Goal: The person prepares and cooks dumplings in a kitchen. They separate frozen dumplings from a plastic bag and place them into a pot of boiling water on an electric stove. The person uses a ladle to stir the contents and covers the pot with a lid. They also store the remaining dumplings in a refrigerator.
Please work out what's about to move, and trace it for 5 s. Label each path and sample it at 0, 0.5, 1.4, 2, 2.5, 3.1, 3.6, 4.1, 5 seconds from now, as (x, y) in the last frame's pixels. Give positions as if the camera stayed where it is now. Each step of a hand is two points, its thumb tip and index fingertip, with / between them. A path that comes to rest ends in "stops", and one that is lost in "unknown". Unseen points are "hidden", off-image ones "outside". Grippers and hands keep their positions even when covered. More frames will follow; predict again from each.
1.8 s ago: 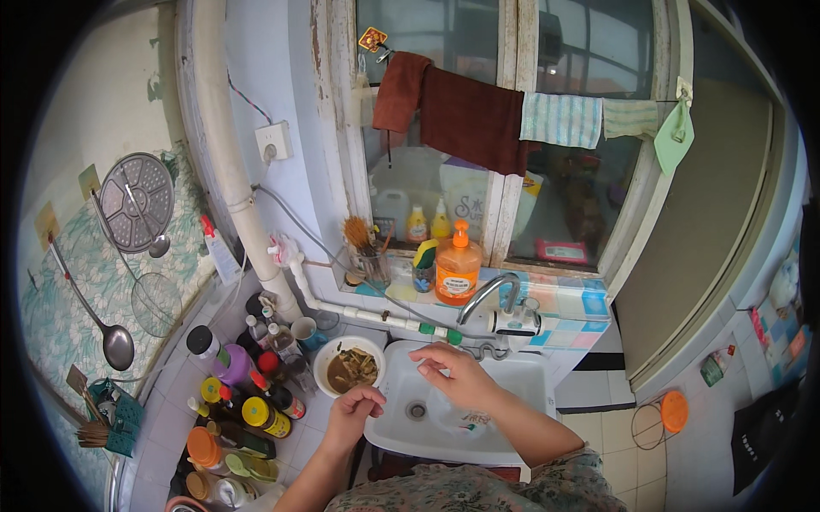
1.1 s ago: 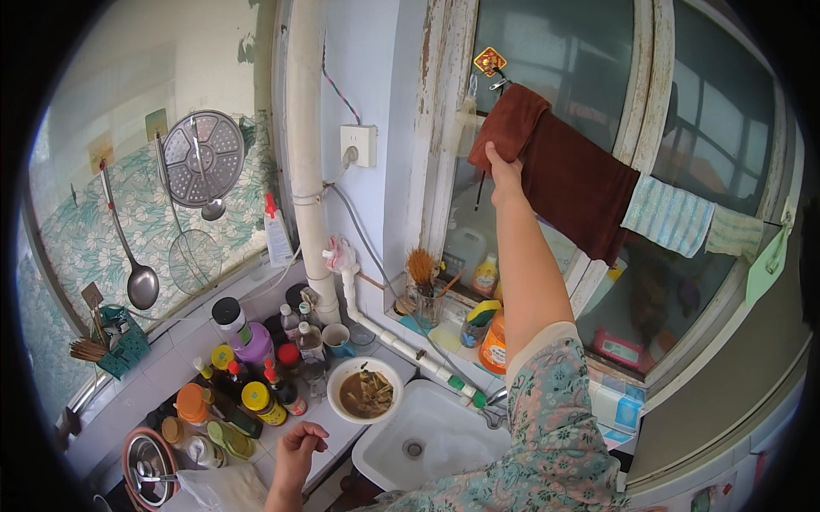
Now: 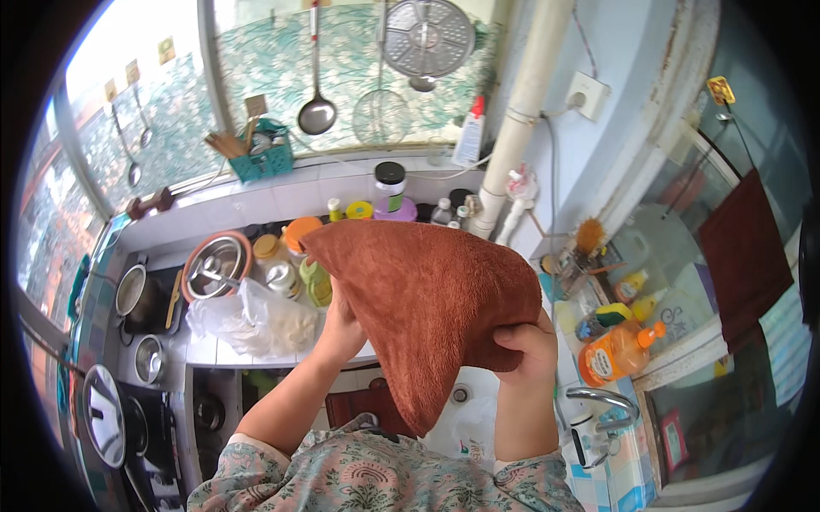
small reddish-brown cloth: (423, 301) (185, 381) (144, 325) (153, 261) (182, 275) (171, 274) (176, 274) (178, 272) (198, 265)
left hand: (389, 305)/(362, 260) (180, 349)/(199, 328) (172, 345)/(164, 323) (154, 343)/(151, 332) (149, 343)/(149, 334) (150, 338)/(152, 330) (150, 335)/(151, 327) (155, 332)/(156, 325) (143, 351)/(144, 345)
right hand: (504, 338)/(486, 277) (275, 429)/(247, 415) (168, 314)/(163, 317) (163, 256)/(157, 243) (187, 286)/(180, 284) (176, 274)/(169, 274) (180, 275)/(173, 276) (186, 292)/(175, 297) (202, 254)/(195, 255)

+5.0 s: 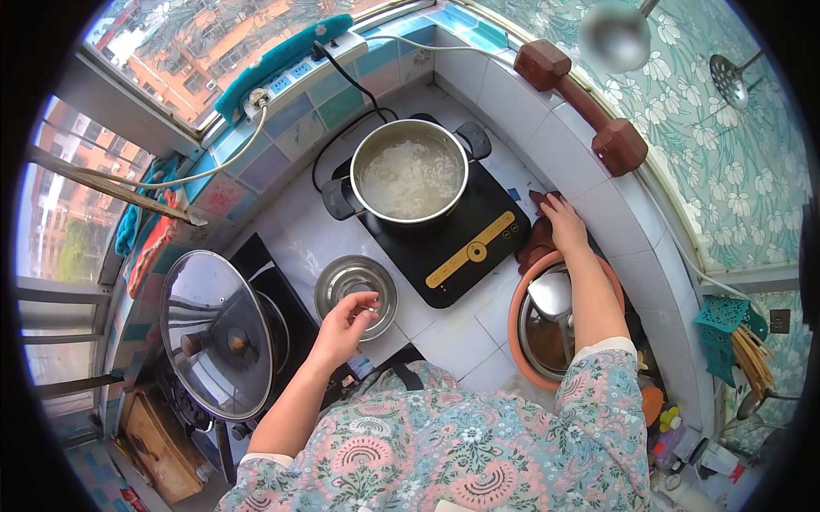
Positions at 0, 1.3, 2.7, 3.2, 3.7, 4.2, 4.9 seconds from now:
small reddish-brown cloth: (542, 234) (504, 237) (544, 229) stops
metal spatula with black handle: (551, 297) (551, 297) (551, 297) (551, 297) (551, 297) (564, 311) (486, 164)
left hand: (370, 313)/(378, 296) (394, 319)/(401, 304) (345, 303)/(341, 296) (216, 340)/(216, 335) (344, 333)/(342, 325) (412, 330)/(412, 321) (388, 308)/(389, 299)
right hand: (555, 218)/(545, 203) (524, 241)/(500, 229) (503, 291)/(506, 285) (455, 309)/(455, 306) (493, 353)/(495, 347) (570, 381)/(584, 374) (552, 202)/(538, 180)

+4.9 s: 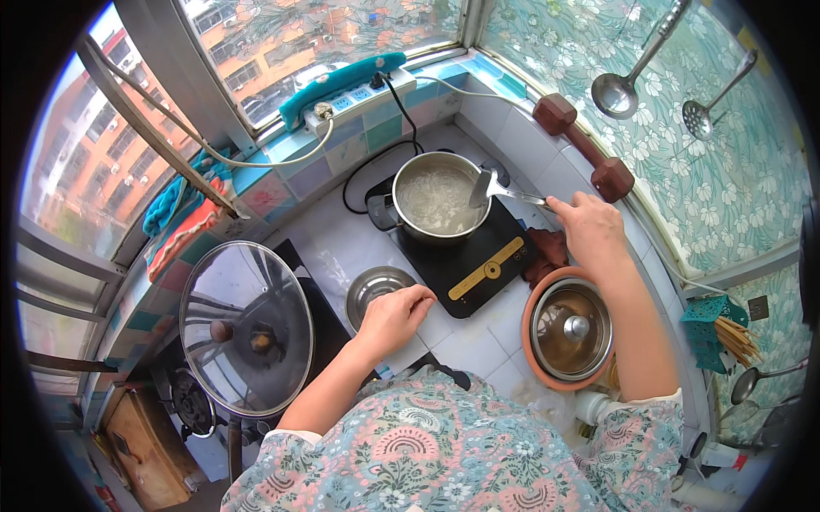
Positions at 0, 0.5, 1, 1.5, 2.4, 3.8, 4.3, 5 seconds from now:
metal spatula with black handle: (507, 193) (490, 207) (466, 219) (475, 187) (497, 213) (490, 224) (516, 229) (626, 304)
left hand: (430, 304)/(430, 298) (421, 309)/(424, 303) (424, 309)/(427, 303) (405, 292)/(407, 283) (397, 226)/(373, 200) (400, 238)/(380, 209) (479, 303)/(482, 298) (571, 340)/(575, 320)
right hand: (565, 219)/(555, 202) (521, 201)/(516, 200) (504, 235)/(498, 226) (525, 198)/(518, 187) (530, 207)/(524, 206) (526, 280)/(527, 262) (548, 293)/(548, 274) (625, 370)/(628, 352)

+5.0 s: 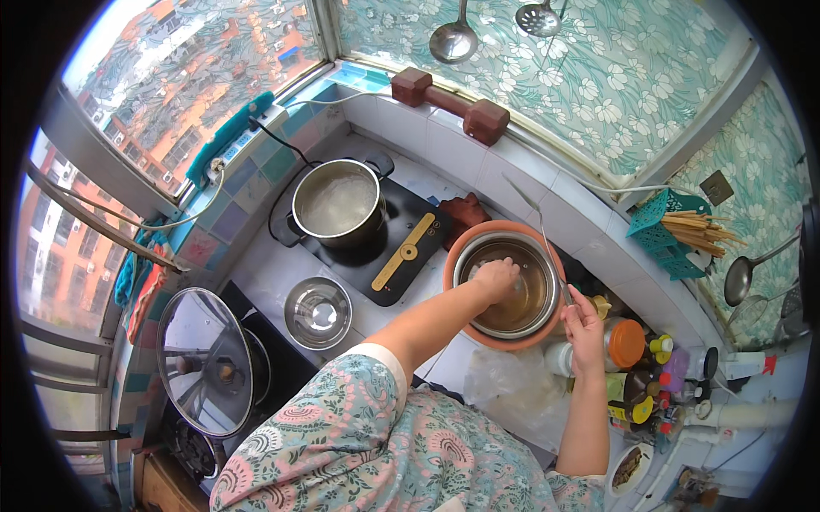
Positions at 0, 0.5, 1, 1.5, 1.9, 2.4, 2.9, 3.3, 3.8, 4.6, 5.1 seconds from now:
metal spatula with black handle: (543, 237) (564, 227) (525, 252) (523, 271) (510, 307) (526, 305) stops
small glass pot lid with silver knob: (509, 288) (432, 234) (336, 201) stops
clear plastic bag of dumplings: (515, 390) (515, 390) (515, 390) (515, 390) (515, 390) (515, 390) (558, 413) (545, 437) (528, 434) (521, 431) (521, 429)
left hand: (514, 294)/(512, 274) (436, 231)/(427, 207) (338, 193)/(326, 180) (339, 186)/(325, 159) (406, 243)/(407, 208) (452, 384)/(500, 348) (533, 356)/(521, 373) (559, 388)/(561, 385) (559, 431)/(554, 428) (563, 410)/(541, 434) (546, 428)/(560, 421)
right hand: (569, 306)/(569, 287) (582, 301)/(583, 283) (553, 318)/(557, 298) (555, 337)/(558, 317) (545, 344)/(550, 328) (572, 417)/(614, 396) (617, 468)/(609, 474) (593, 461)/(596, 450) (567, 415)/(571, 413) (561, 420)/(564, 409) (580, 403)/(548, 399)

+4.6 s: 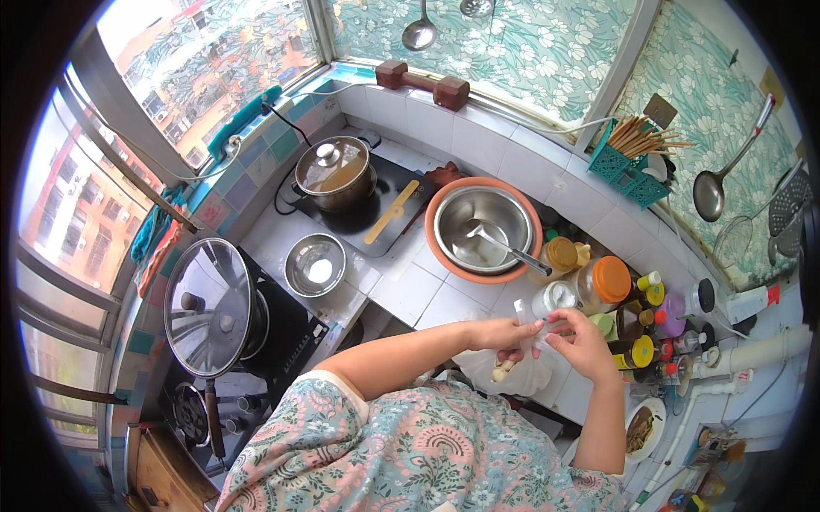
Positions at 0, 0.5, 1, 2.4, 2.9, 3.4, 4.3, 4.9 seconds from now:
clear plastic bag of dumplings: (509, 362) (510, 364) (505, 356) (492, 348) (465, 318) (459, 311) (471, 320) (462, 328)
left hand: (545, 325)/(528, 359) (531, 350)/(546, 342) (478, 321)/(470, 319) (512, 281)/(518, 299) (468, 301)/(466, 299) (469, 311)/(474, 303) (478, 302)/(478, 300) (467, 304)/(466, 300)
right hand: (544, 335)/(547, 326) (564, 323)/(533, 327) (577, 356)/(574, 349) (511, 311)/(504, 311) (485, 308)/(485, 309) (483, 320)/(486, 315) (501, 321)/(511, 324) (478, 343)/(483, 321)

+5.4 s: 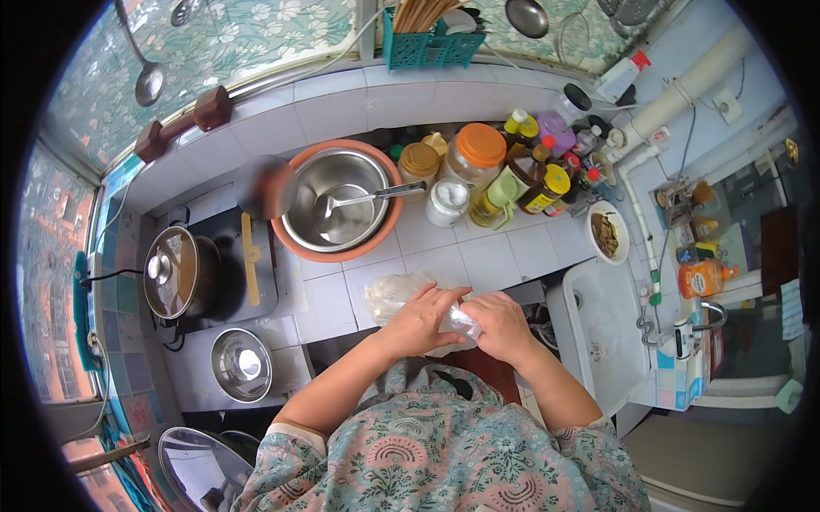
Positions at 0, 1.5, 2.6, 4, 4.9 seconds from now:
clear plastic bag of dumplings: (413, 307) (669, 466) (730, 379) (748, 289) (747, 249)
left hand: (461, 340)/(469, 292) (670, 468)/(673, 467) (732, 378)/(734, 374) (748, 284)/(748, 282) (747, 248)/(747, 247)
right hand: (472, 325)/(468, 313) (641, 504)/(647, 502) (722, 399)/(725, 392) (746, 304)/(746, 301) (748, 259)/(747, 256)

